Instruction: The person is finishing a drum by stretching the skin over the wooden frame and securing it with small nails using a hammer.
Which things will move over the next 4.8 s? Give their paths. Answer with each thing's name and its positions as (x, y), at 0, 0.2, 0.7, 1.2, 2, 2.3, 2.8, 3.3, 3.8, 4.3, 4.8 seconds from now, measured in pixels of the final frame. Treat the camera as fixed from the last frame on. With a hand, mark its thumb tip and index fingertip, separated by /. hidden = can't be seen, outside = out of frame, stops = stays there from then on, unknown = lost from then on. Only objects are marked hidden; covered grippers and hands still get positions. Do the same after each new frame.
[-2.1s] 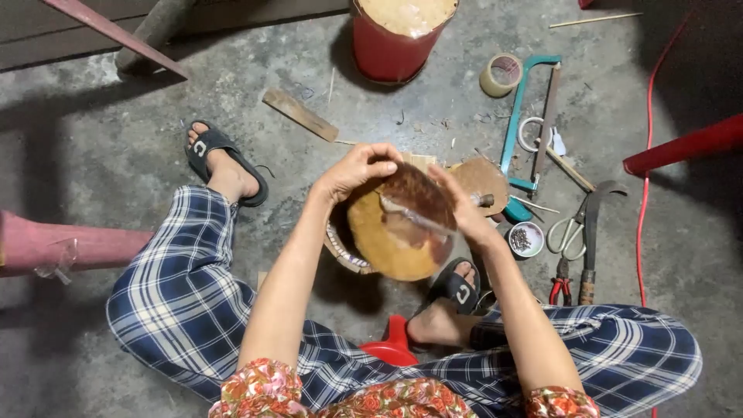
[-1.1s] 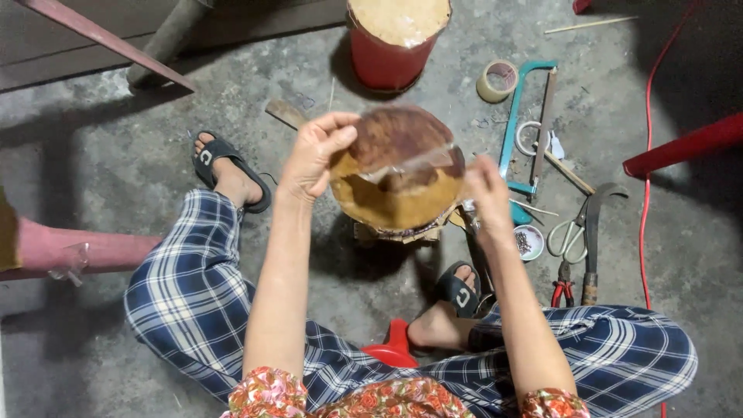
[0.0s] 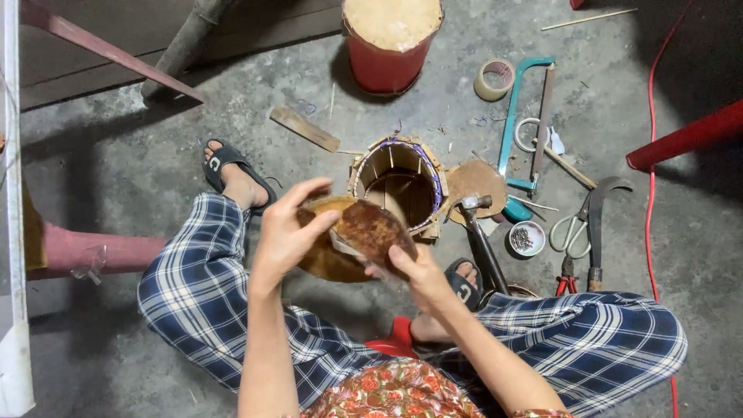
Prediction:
round tan and brown drum skin: (351, 239) (322, 248) (349, 285) (377, 219) (380, 230) (380, 226) (376, 223) (377, 227) (389, 204) (394, 187) (395, 186)
left hand: (339, 214)/(330, 181) (304, 231)/(297, 214) (330, 257)/(327, 233) (350, 183)/(351, 176) (348, 195)/(349, 188) (343, 192)/(343, 188) (340, 191)/(339, 187) (337, 193)/(336, 189) (356, 172)/(358, 167) (359, 155)/(362, 152) (362, 153)/(366, 151)
right hand: (384, 240)/(370, 252) (355, 263)/(346, 269) (381, 246)/(370, 238) (422, 198)/(420, 196) (427, 194)/(426, 189) (450, 176)/(440, 166) (450, 180)/(437, 165) (424, 179)/(411, 180) (434, 168)/(430, 162) (435, 154)/(431, 153) (435, 153)/(433, 155)

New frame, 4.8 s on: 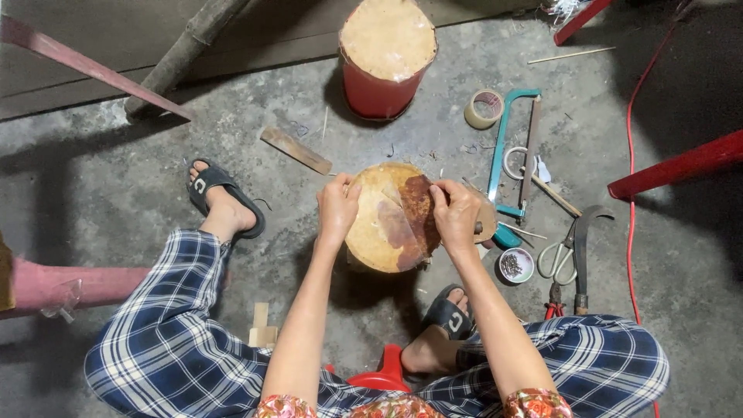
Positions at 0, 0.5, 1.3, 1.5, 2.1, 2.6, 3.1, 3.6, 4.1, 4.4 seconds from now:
claw hammer with black handle: (475, 270) (475, 270) (475, 270) (475, 270) (475, 270) (467, 274) (472, 247) (477, 229) (481, 223) (490, 224)
left hand: (358, 183)/(361, 181) (358, 185)/(361, 182) (354, 191)/(348, 184) (390, 182)/(394, 163) (428, 190)/(428, 183) stops
right hand: (432, 185)/(430, 187) (432, 187)/(430, 191) (432, 183)/(431, 184) (434, 185)/(435, 187) (476, 222)/(492, 223) (463, 250)/(470, 243) (462, 220)/(474, 218) (464, 207)/(478, 212) (467, 210)/(474, 208) (467, 208)/(481, 211)

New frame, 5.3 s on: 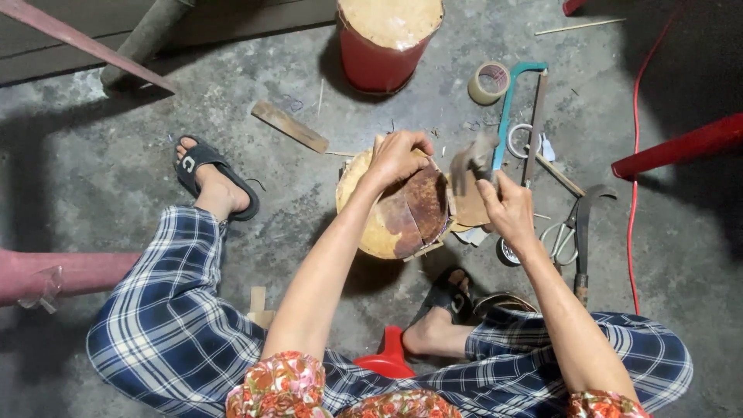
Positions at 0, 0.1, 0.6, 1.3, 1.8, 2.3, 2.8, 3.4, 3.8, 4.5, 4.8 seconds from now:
claw hammer with black handle: (505, 209) (515, 215) (476, 236) (469, 239) (479, 257) (469, 261) (468, 271) stops
left hand: (425, 167)/(432, 158) (427, 160)/(430, 144) (345, 184)/(344, 168) (365, 193)/(357, 175) (437, 199)/(450, 199) (447, 196)/(450, 198) (355, 180)/(352, 173) (356, 188)/(359, 173) (359, 186)/(362, 167) (359, 185)/(364, 164) (422, 175)/(431, 160)
right hand: (482, 183)/(483, 191) (506, 178)/(494, 186) (460, 196)/(466, 203) (465, 189)/(459, 204) (470, 233)/(477, 237) (460, 244)/(476, 235) (458, 182)/(463, 168) (448, 187)/(450, 170) (448, 182)/(447, 167) (440, 170)/(444, 165) (440, 171)/(446, 167)

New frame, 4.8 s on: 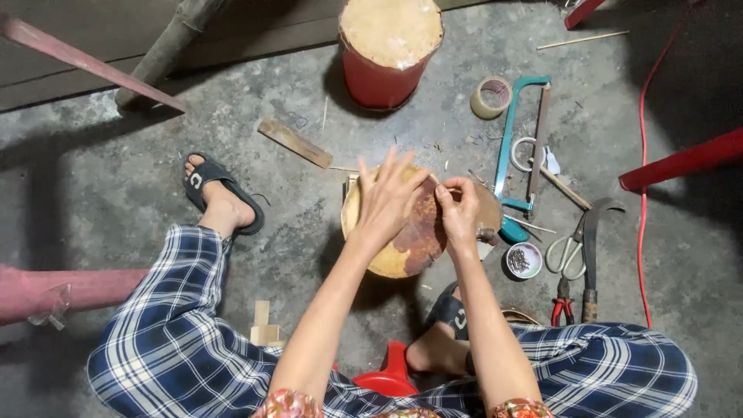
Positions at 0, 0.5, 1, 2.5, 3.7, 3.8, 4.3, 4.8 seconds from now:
round tan and brown drum skin: (397, 222) (396, 223) (396, 222) (400, 219) (407, 196) (423, 195) (427, 194) (406, 193)
left hand: (421, 190)/(429, 176) (437, 179)/(429, 179) (437, 177)/(428, 180) (348, 223)/(352, 203) (337, 189)/(332, 182) (333, 202)/(328, 196) (338, 214)/(346, 210) (339, 215)/(345, 209)
right hand: (440, 185)/(445, 181) (440, 185)/(435, 178) (458, 186)/(451, 182) (449, 194)/(444, 179) (432, 215)/(420, 196) (453, 202)/(452, 184) (458, 203)/(457, 184) (424, 227)/(416, 209)

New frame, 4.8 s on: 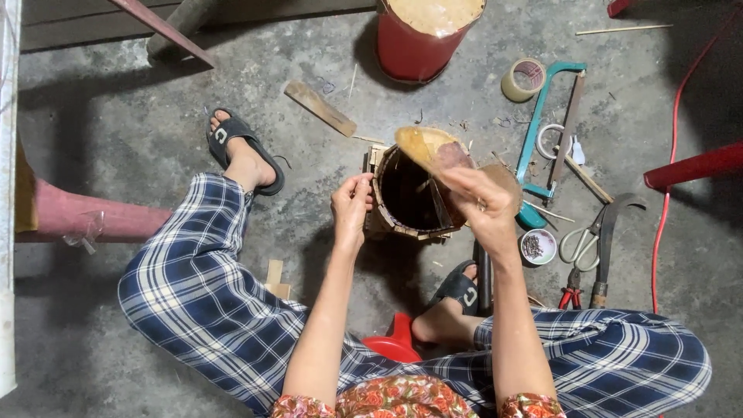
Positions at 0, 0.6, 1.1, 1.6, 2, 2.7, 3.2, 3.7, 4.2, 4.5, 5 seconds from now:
round tan and brown drum skin: (437, 158) (425, 185) stops
claw hammer with black handle: (484, 265) (484, 265) (484, 265) hidden hidden hidden (481, 254) (552, 186) (550, 196) stops
left hand: (364, 179)/(369, 174) (379, 195)/(369, 176) (374, 192)/(367, 177) (376, 194)/(367, 179) (376, 195)/(368, 179) (378, 196)/(368, 178) (381, 191)/(370, 163) stops
right hand: (452, 193)/(446, 173) (400, 247)/(397, 210) (478, 181)/(485, 168) (467, 162)/(474, 152) (465, 164)/(470, 153) (473, 159)/(480, 150) (467, 238)/(485, 235) (525, 163)/(542, 180) (501, 174)/(519, 182) (496, 180)/(518, 185) (494, 179)/(511, 183)

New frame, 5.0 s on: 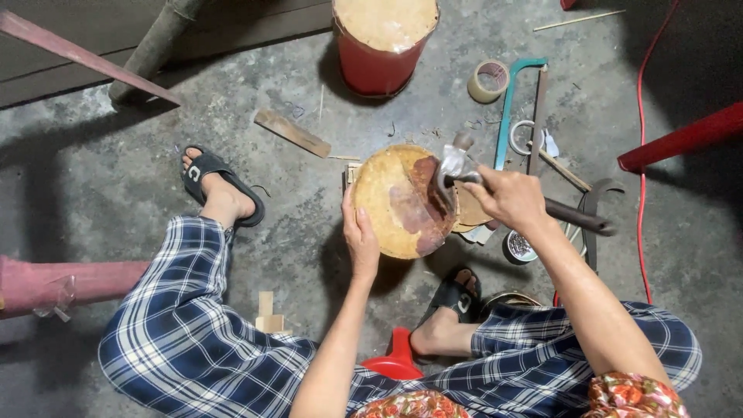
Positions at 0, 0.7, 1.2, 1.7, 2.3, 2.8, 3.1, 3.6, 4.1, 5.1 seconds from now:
claw hammer with black handle: (519, 197) (521, 193) (518, 195) (525, 216) (528, 233) (509, 229) (496, 226) (487, 235) stops
left hand: (359, 209)/(352, 184) (360, 208)/(353, 184) (360, 209)/(353, 184) (361, 206)/(352, 183) (363, 206)/(357, 186) (362, 206)/(357, 187) (362, 206)/(357, 188) (370, 198)/(359, 178) (362, 202)/(354, 178) (362, 217)/(349, 194)
right hand: (469, 186)/(486, 188) (480, 173)/(495, 179) (470, 183)/(487, 188) (518, 172)/(516, 184) (528, 213)/(536, 214) (510, 208)/(518, 203) (494, 211)/(510, 202) (475, 155)/(465, 142) (456, 167)/(438, 151) (429, 141)/(414, 129)

